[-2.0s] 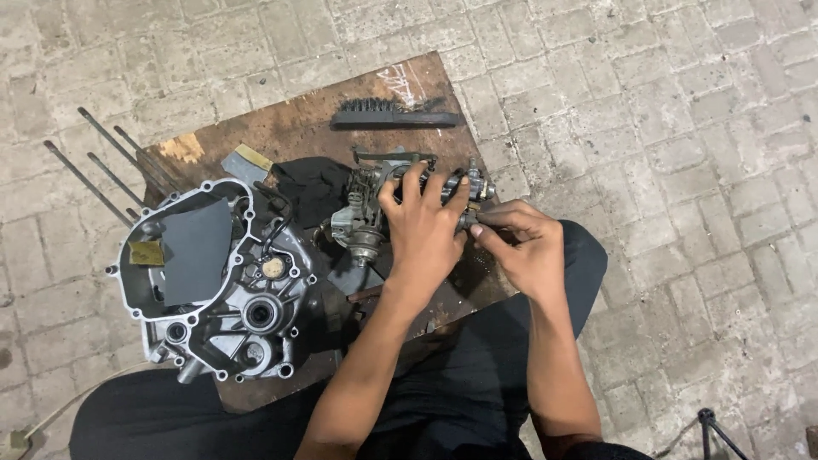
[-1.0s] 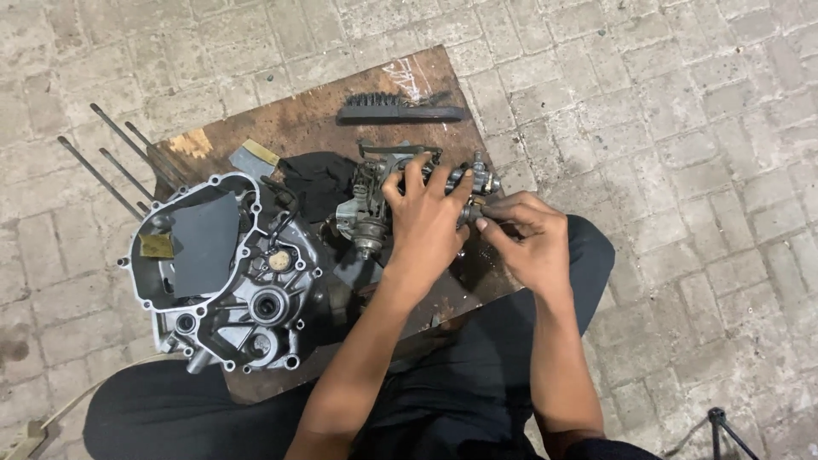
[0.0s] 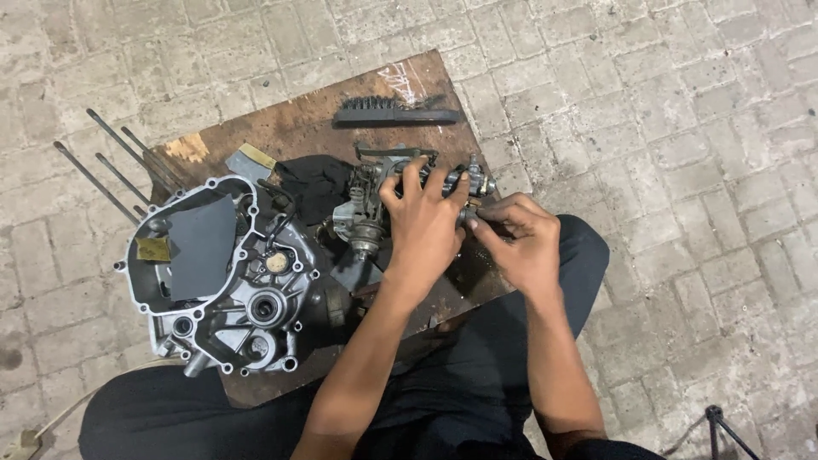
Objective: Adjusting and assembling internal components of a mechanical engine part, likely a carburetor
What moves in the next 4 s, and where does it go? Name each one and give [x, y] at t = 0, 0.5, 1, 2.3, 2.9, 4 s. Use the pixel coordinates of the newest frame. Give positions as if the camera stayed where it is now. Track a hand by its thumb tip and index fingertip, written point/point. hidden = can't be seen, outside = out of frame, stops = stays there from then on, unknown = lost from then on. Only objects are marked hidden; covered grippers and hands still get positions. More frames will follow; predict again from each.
metal carburetor: [409, 204] [408, 201] [407, 201] [408, 200] [407, 216] [406, 227]
small gray sandpaper scrap: [469, 216] [466, 213] [470, 208] [478, 245] [465, 267] [463, 265]
left hand: [459, 229]/[466, 183] [457, 229]/[466, 181] [457, 227]/[465, 182] [471, 247]/[476, 201] [455, 266]/[465, 222] [396, 274]/[407, 224]
right hand: [473, 223]/[481, 214] [470, 216]/[479, 211] [475, 207]/[481, 211] [483, 248]/[479, 255] [468, 275]/[468, 273] [472, 270]/[472, 266]

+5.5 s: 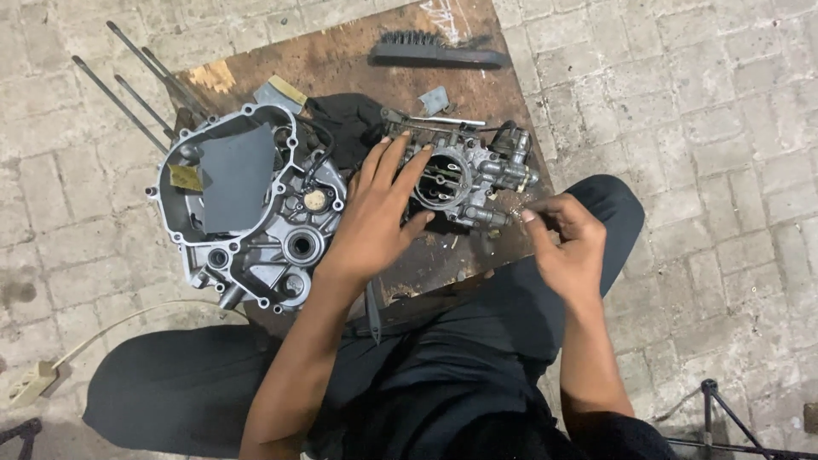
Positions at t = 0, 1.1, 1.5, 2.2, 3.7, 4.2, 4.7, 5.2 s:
metal carburetor: [450, 176] [446, 159] [448, 156] [450, 159] stops
folded reddish-brown sandpaper strip: hidden hidden hidden [518, 214] [512, 227] [493, 240] [498, 230] [518, 194]
left hand: [427, 216]/[430, 148] [422, 208]/[418, 143] [422, 208]/[419, 143] [470, 206]/[488, 170] [504, 227]/[484, 209] [493, 231]/[485, 226] [494, 226]/[477, 230] [485, 218]/[487, 195]
right hand: [524, 214]/[526, 214] [407, 270]/[411, 251] [410, 252]/[419, 251] [515, 213]/[511, 200] [500, 234]/[499, 228] [494, 240]/[486, 238] [501, 237]/[498, 234] [518, 190]/[515, 190]

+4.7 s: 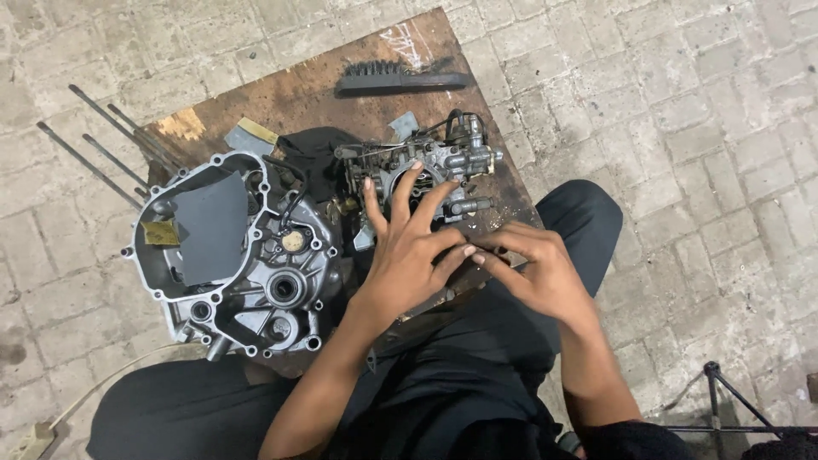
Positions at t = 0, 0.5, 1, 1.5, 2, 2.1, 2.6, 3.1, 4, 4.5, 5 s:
folded reddish-brown sandpaper strip: [476, 249] [492, 210] [489, 213] [490, 213] [490, 209] [490, 212] [491, 209] [487, 209] [487, 209] [485, 211] [508, 210]
left hand: [471, 246]/[456, 249] [463, 237]/[462, 215] [459, 241]/[459, 219] [459, 241]/[458, 221] [458, 242]/[457, 224] [458, 242]/[458, 222] [456, 243]/[457, 223] stops
right hand: [479, 257]/[476, 253] [492, 206]/[489, 206] [493, 208]/[485, 208] [490, 207]/[480, 211] [495, 195]/[486, 204] [489, 201]/[479, 214] [501, 194]/[490, 209] [491, 194]/[485, 209] [496, 191]/[486, 210] [486, 195]/[479, 212] [507, 209]/[509, 207]

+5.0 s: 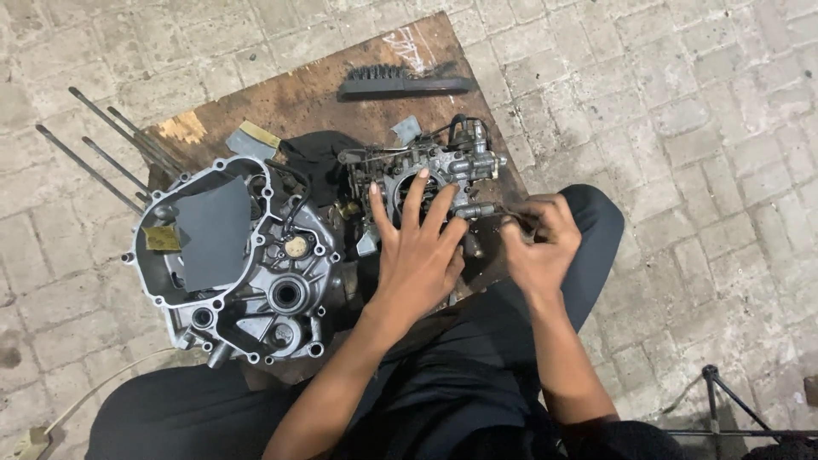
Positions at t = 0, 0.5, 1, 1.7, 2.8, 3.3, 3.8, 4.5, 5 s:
folded reddish-brown sandpaper strip: [510, 215] [484, 240] [481, 236] [483, 234] [487, 237] [509, 231] [496, 230] stops
right hand: [509, 214]/[510, 212] [495, 223]/[498, 219] [498, 216]/[499, 213] [499, 213]/[498, 211] [491, 217]/[490, 204] [516, 216]/[514, 208] [507, 207]/[505, 199] stops

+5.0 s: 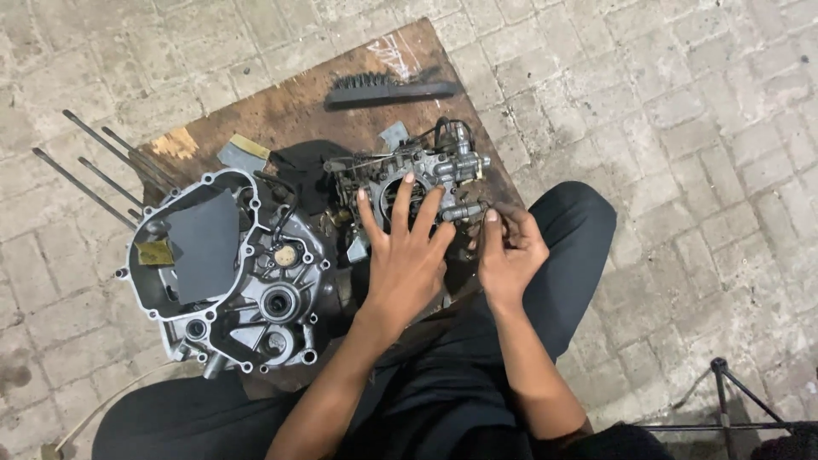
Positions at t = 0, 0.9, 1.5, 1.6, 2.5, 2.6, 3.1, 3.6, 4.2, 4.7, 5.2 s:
metal carburetor: [409, 190] [410, 192] [408, 191] [406, 192] [403, 197] [401, 199] [418, 232] [419, 240] [419, 233] stops
folded reddish-brown sandpaper strip: [482, 234] [481, 233] [482, 229] [484, 227] [494, 246] [493, 246] [496, 266] [486, 264] [499, 251] [513, 257] [505, 262]
left hand: [434, 256]/[440, 236] [431, 257]/[441, 236] [431, 257]/[440, 240] [432, 259]/[440, 238] [455, 228]/[442, 165] [456, 232]/[440, 171] [464, 253]/[464, 209] [464, 247]/[468, 218] [464, 254]/[467, 213] [463, 251]/[466, 209] [468, 252]/[467, 205]
right hand: [496, 214]/[495, 203] [493, 211]/[493, 203] [496, 211]/[497, 199] [493, 212]/[494, 200] [487, 233]/[492, 221] [494, 236]/[498, 223] [498, 248]/[504, 236] [490, 246]/[494, 243] [506, 258]/[517, 239] [508, 257]/[522, 260] [493, 259]/[516, 248]

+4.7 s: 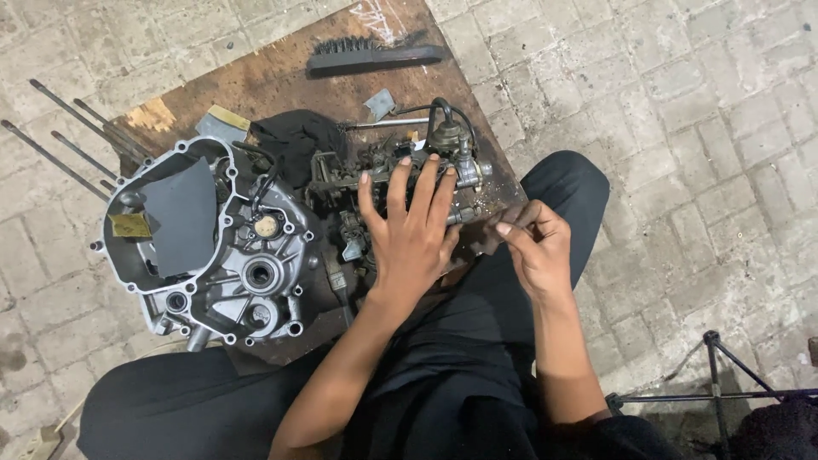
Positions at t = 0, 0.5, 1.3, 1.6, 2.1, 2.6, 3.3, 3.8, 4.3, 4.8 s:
metal carburetor: [404, 195] [404, 195] [402, 192] [401, 195] [401, 193] [403, 193] [403, 192] [402, 192] [402, 192] [399, 175]
folded reddish-brown sandpaper strip: [504, 226] [495, 232] [465, 230] [475, 230] [483, 223] [483, 218] [480, 229] [480, 228] [479, 232] [481, 226]
left hand: [451, 219]/[452, 173] [455, 220]/[452, 169] [450, 212]/[453, 166] [457, 221]/[448, 170] [453, 222]/[447, 168] [446, 213]/[450, 170] [447, 212]/[450, 170] [445, 213]/[448, 169] [442, 215]/[449, 168] [445, 212]/[439, 141]
right hand: [498, 226]/[512, 230] [482, 228]/[506, 217] [464, 227]/[469, 223] [480, 235]/[486, 229] [493, 216]/[495, 209] [494, 209]/[500, 204] [484, 217]/[474, 201] [483, 216]/[475, 213] [486, 214]/[479, 211] [488, 210]/[485, 205]

